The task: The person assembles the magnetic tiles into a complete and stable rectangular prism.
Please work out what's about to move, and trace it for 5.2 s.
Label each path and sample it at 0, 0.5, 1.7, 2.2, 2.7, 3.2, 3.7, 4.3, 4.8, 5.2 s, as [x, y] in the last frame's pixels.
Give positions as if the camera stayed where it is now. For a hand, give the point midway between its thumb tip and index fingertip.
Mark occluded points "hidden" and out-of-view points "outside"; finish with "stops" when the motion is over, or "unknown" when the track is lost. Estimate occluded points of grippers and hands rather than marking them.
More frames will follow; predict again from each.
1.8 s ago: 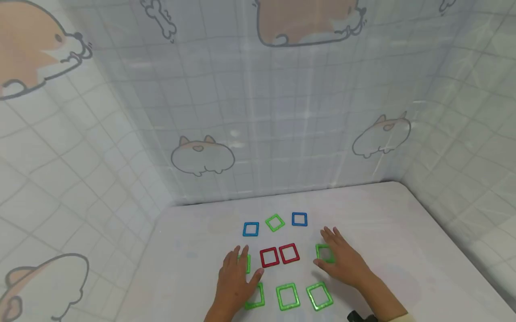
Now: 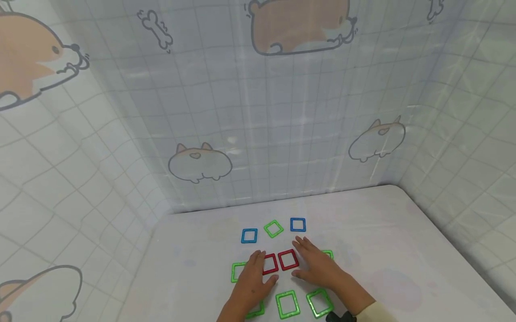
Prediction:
left hand: [265, 267] [264, 267] [265, 272] [268, 273] [274, 270] [276, 272] [275, 269] [259, 264] [246, 275] [238, 276]
right hand: [286, 260] [282, 263] [280, 269] [281, 270] [278, 270] [280, 272] stops

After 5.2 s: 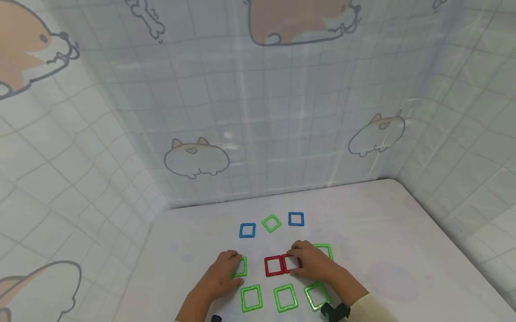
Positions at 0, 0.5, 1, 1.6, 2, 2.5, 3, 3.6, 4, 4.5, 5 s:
green square magnetic tile: [240, 267] [240, 267] [241, 268] [240, 269] [239, 268] [244, 265] [252, 263] [258, 261] stops
left hand: [236, 272] [234, 272] [234, 274] [235, 271] [237, 268] [239, 265] [246, 263] [252, 259] [257, 260] stops

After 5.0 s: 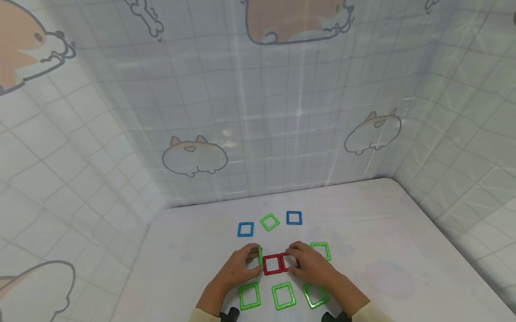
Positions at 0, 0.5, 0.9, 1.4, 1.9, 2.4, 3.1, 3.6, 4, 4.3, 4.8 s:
green square magnetic tile: [250, 296] [250, 296] [250, 296] [247, 299] [250, 303] [255, 294] [257, 286] [269, 274] [272, 269] stops
right hand: [279, 265] [259, 295] [252, 300] [241, 314] [243, 312] [250, 301] [253, 290] [266, 278] [269, 271] stops

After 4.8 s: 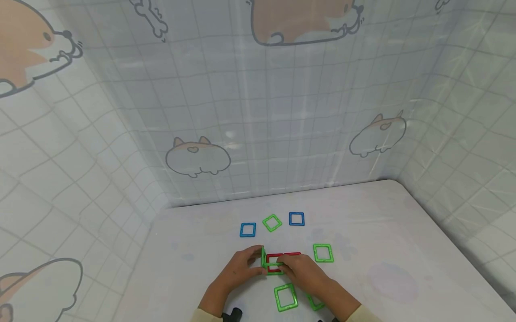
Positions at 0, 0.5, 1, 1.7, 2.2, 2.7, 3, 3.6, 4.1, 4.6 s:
green square magnetic tile: [286, 297] [286, 297] [286, 297] [286, 297] [289, 300] [289, 301] [289, 293] [293, 284] [299, 272] [295, 268]
right hand: [271, 270] [273, 271] [279, 278] [280, 291] [283, 317] [283, 311] [285, 302] [291, 289] [299, 276] [294, 270]

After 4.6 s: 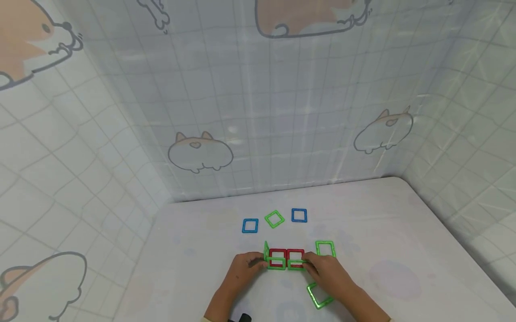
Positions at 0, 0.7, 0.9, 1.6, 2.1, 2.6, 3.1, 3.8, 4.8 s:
red square magnetic tile: [296, 258] [294, 263] [293, 264] [290, 272] [283, 277] stops
green square magnetic tile: [297, 265] [292, 271] [292, 271] [281, 279] [274, 283] stops
green square magnetic tile: [320, 295] [320, 295] [320, 295] [320, 295] [320, 295] [318, 297] [318, 297] [320, 272] [304, 256]
right hand: [296, 267] [290, 275] [290, 278] [279, 292] [270, 297] [291, 306] [311, 309] [318, 279] [298, 261]

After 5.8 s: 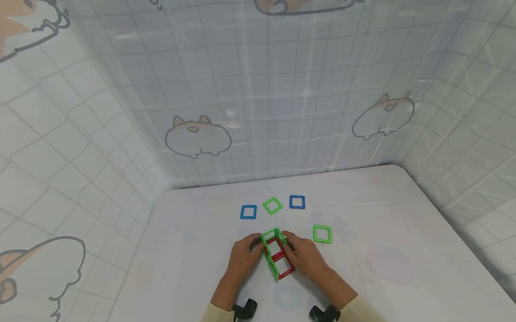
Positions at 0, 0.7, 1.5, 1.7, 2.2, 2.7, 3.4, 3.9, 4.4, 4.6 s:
green square magnetic tile: [322, 233] [322, 233] [322, 236] [324, 237] [328, 234] [328, 236] [305, 250] [294, 256] [290, 259] [289, 261]
right hand: [276, 242] [291, 242] [318, 240] [322, 240] [329, 235] [326, 242] [301, 260] [289, 265] [284, 269] [283, 272]

